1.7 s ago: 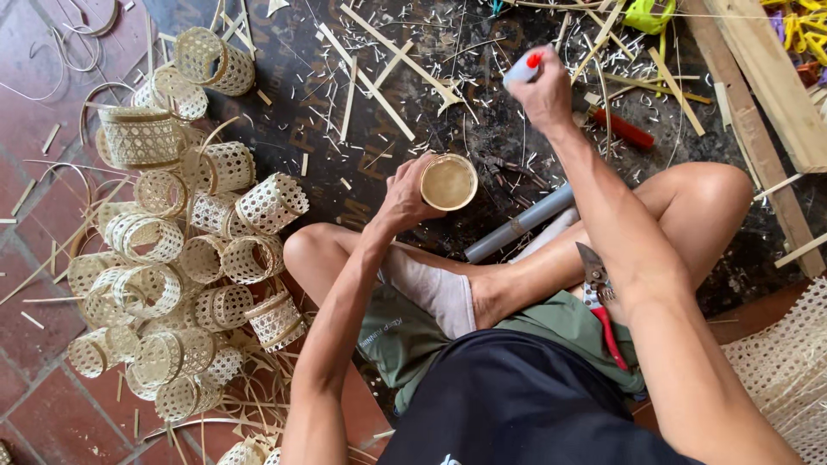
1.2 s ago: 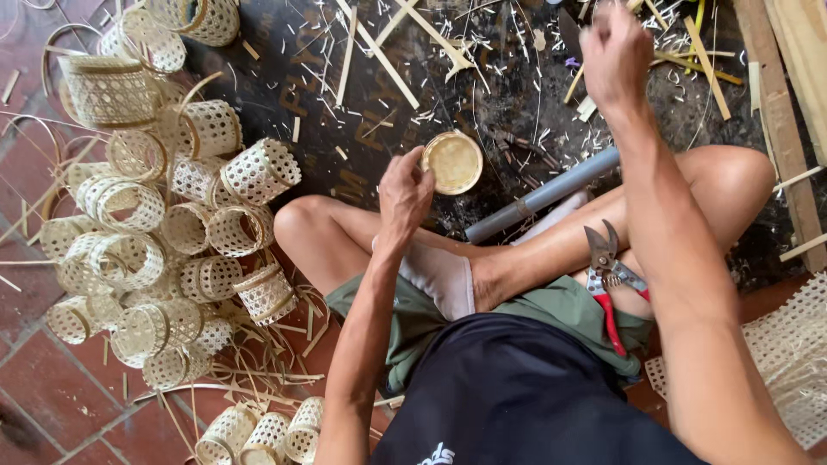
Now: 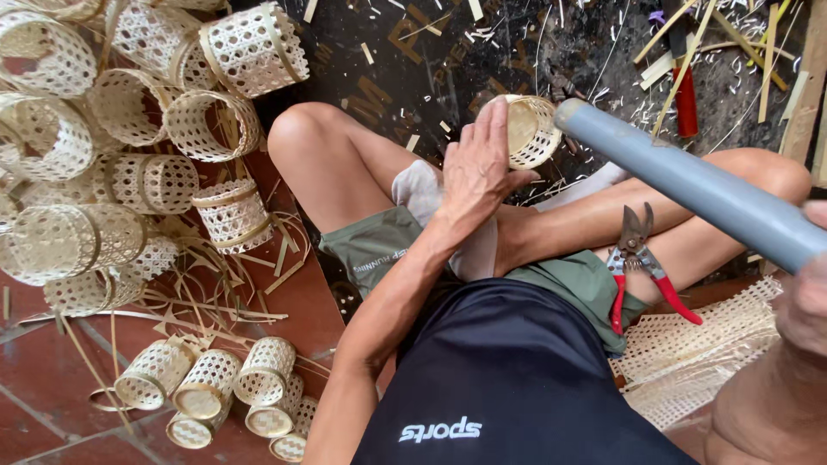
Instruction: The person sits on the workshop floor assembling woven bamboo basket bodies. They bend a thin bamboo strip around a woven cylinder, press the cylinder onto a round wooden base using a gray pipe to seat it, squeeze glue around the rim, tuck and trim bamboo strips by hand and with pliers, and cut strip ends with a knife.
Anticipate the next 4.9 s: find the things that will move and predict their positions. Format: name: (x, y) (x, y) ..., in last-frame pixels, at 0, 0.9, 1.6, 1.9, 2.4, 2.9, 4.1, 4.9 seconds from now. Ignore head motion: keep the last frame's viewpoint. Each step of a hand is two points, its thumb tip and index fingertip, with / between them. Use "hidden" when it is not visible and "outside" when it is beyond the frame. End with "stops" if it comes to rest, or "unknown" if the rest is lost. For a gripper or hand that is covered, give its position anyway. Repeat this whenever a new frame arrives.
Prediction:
woven bamboo basket with round base: (526, 132) (544, 125) (550, 127) (551, 127) (556, 131) (558, 133) (521, 155) (446, 213)
gray pipe: (691, 185) (610, 126) (606, 124) (617, 135) (604, 144) (608, 149) (475, 180) (475, 180)
left hand: (528, 177)/(499, 95) (547, 176)/(521, 98) (548, 173)/(526, 96) (549, 179)/(528, 100) (551, 175)/(530, 96) (553, 180)/(534, 101) (483, 232)/(463, 123) (460, 243)/(398, 175)
right hand: (714, 258)/(737, 241) (649, 142)/(637, 122) (657, 133)/(633, 121) (651, 138)/(630, 120) (673, 145)/(650, 125) (671, 140)/(648, 121) (647, 133)/(647, 118) (492, 230)/(489, 219)

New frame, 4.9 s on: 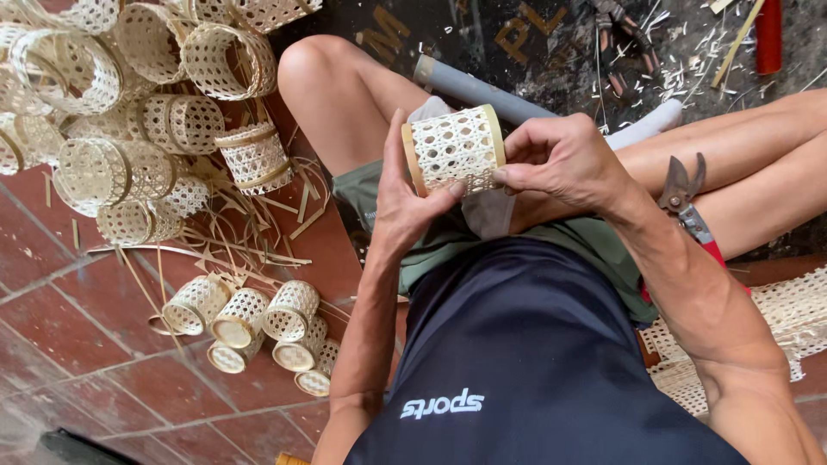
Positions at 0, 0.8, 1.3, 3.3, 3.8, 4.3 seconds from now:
woven bamboo basket with round base: (454, 151) (447, 150) (444, 146) (494, 78) (482, 58) (511, 103)
white glue bottle with red nozzle: hidden hidden hidden outside outside (712, 87)
left hand: (464, 183)/(404, 108) (458, 172)/(395, 110) (461, 171)/(399, 110) (426, 116)/outside (438, 139)/(448, 26) (467, 186)/(447, 63)
right hand: (504, 172)/(503, 161) (497, 161)/(493, 150) (489, 160)/(493, 152) outside (764, 6)/outside (677, 108)/(745, 37)

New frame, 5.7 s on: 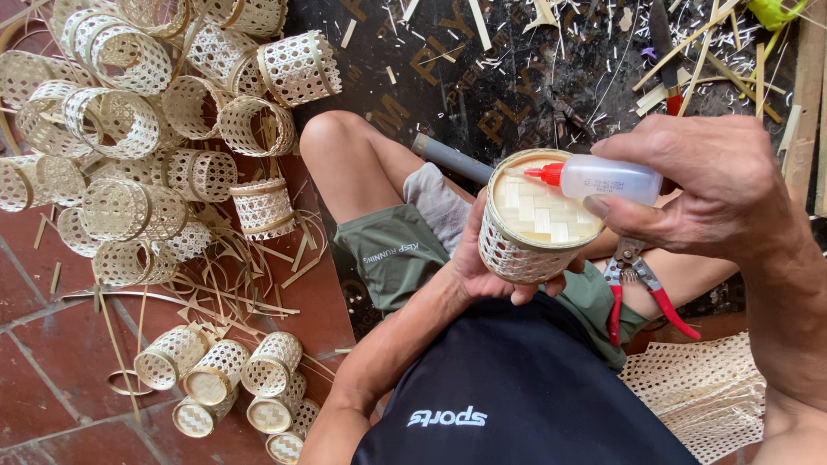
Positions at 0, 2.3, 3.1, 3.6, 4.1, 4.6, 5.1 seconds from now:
woven bamboo basket with round base: (539, 216) (236, 418) (236, 418) (236, 418) hidden hidden hidden
white glue bottle with red nozzle: (605, 180) hidden outside outside stops
gray pipe: (455, 159) (455, 159) (455, 159) (470, 156) (586, 57) (568, 78) (549, 78)
open woven bamboo cylinder: (298, 70) (298, 70) (298, 70) (298, 70) (352, 66) (505, 147) (503, 137)
left hand: (480, 187)/(569, 214) (230, 394)/(191, 434) (364, 128)/(337, 104) (274, 75)/(267, 71) (349, 62)/(342, 50) (495, 166)/(497, 154) (475, 128)/(472, 130)

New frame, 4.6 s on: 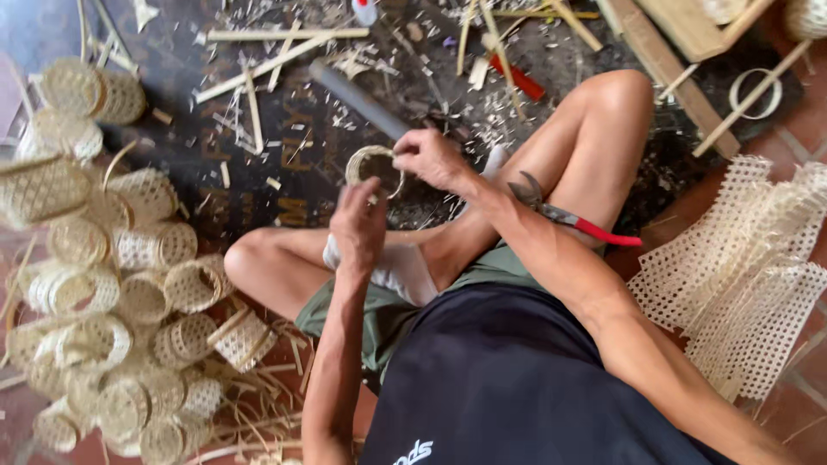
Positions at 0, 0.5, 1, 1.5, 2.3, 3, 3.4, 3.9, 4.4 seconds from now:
thin bamboo strip: (501, 54) (501, 54) (501, 54) (501, 54) (501, 54) (501, 54) (484, 15) (511, 69) (518, 119)
left hand: (375, 191)/(370, 182) (355, 170)/(356, 173) (356, 172)/(354, 175) (354, 156)/(358, 157) (348, 169)/(352, 170) (334, 177)/(337, 174) (324, 178)/(327, 175) (317, 190)/(319, 186) (420, 222)/(417, 207)
right hand: (395, 160)/(396, 154) (395, 149)/(399, 145) (397, 150)/(402, 147) (379, 146)/(384, 146) (398, 150)/(401, 152) (450, 92)/(453, 96) (493, 42)/(503, 56) (519, 25)/(511, 29) (490, 136)/(490, 122)

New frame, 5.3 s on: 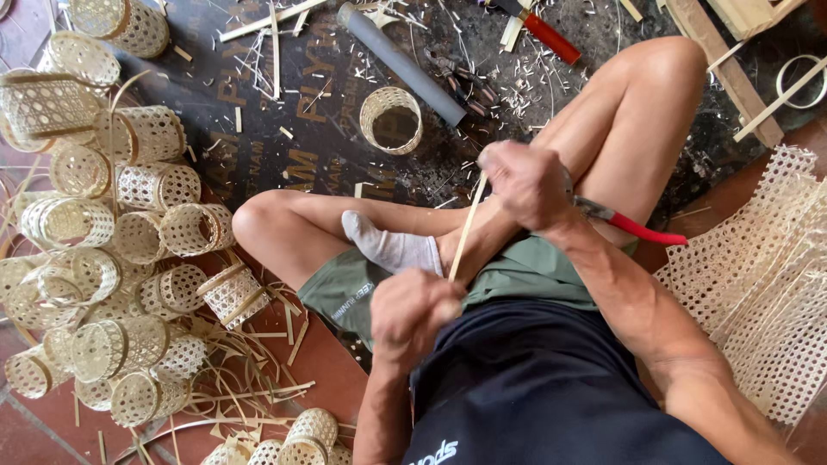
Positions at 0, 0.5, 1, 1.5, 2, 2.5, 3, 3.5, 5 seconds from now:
thin bamboo strip: (467, 229) (420, 221) (412, 161) (398, 219) (404, 207) (394, 202) (323, 245) (367, 247) (365, 248)
left hand: (456, 308)/(456, 291) (299, 286)/(332, 274) (395, 260)/(391, 243) (406, 264)/(413, 270) (395, 223)/(406, 232) (403, 219)/(416, 230) (303, 195)/(312, 179) (412, 211)/(420, 197) (411, 192)/(422, 193)
right hand: (490, 160)/(487, 164) (454, 171)/(450, 186) (474, 126)/(468, 132) (401, 213)/(407, 198) (405, 198)/(411, 197) (404, 217)/(402, 210) (433, 137)/(424, 157) (401, 174)/(403, 160) (406, 181)/(400, 168)

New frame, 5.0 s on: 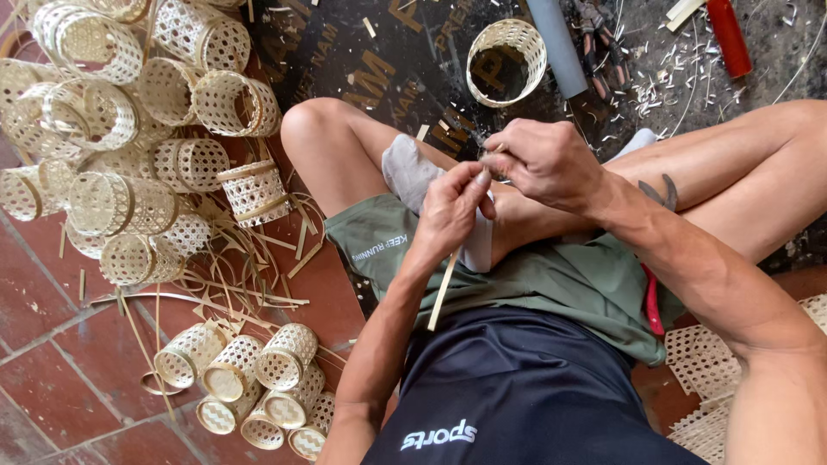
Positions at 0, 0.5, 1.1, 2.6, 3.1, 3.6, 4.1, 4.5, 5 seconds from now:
thin bamboo strip: (451, 265) (442, 272) (366, 165) (405, 152) (383, 157) (381, 150) (407, 149) (404, 155) (430, 153)
red-handled pruning shears: (659, 207) (659, 207) (659, 207) (627, 195) (564, 239) (538, 228) (534, 240) (666, 57) (665, 16)
red-handled knife: (726, 31) (726, 31) (729, 2) (725, 8) stops
left hand: (485, 172)/(495, 176) (458, 172)/(473, 176) (362, 183)/(365, 161) (523, 179)/(504, 181) (487, 183)/(473, 186) (493, 188)/(478, 191) (468, 201)/(458, 208) (415, 210)/(419, 200) (483, 185)/(487, 172)
right hand: (491, 165)/(492, 148) (480, 168)/(478, 152) (701, 42)/(712, 39) (605, 214)/(660, 171) (611, 285)/(553, 227) (535, 250)/(543, 168) (530, 243)/(531, 202) (661, 61)/(707, 2) (581, 87)/(602, 54)

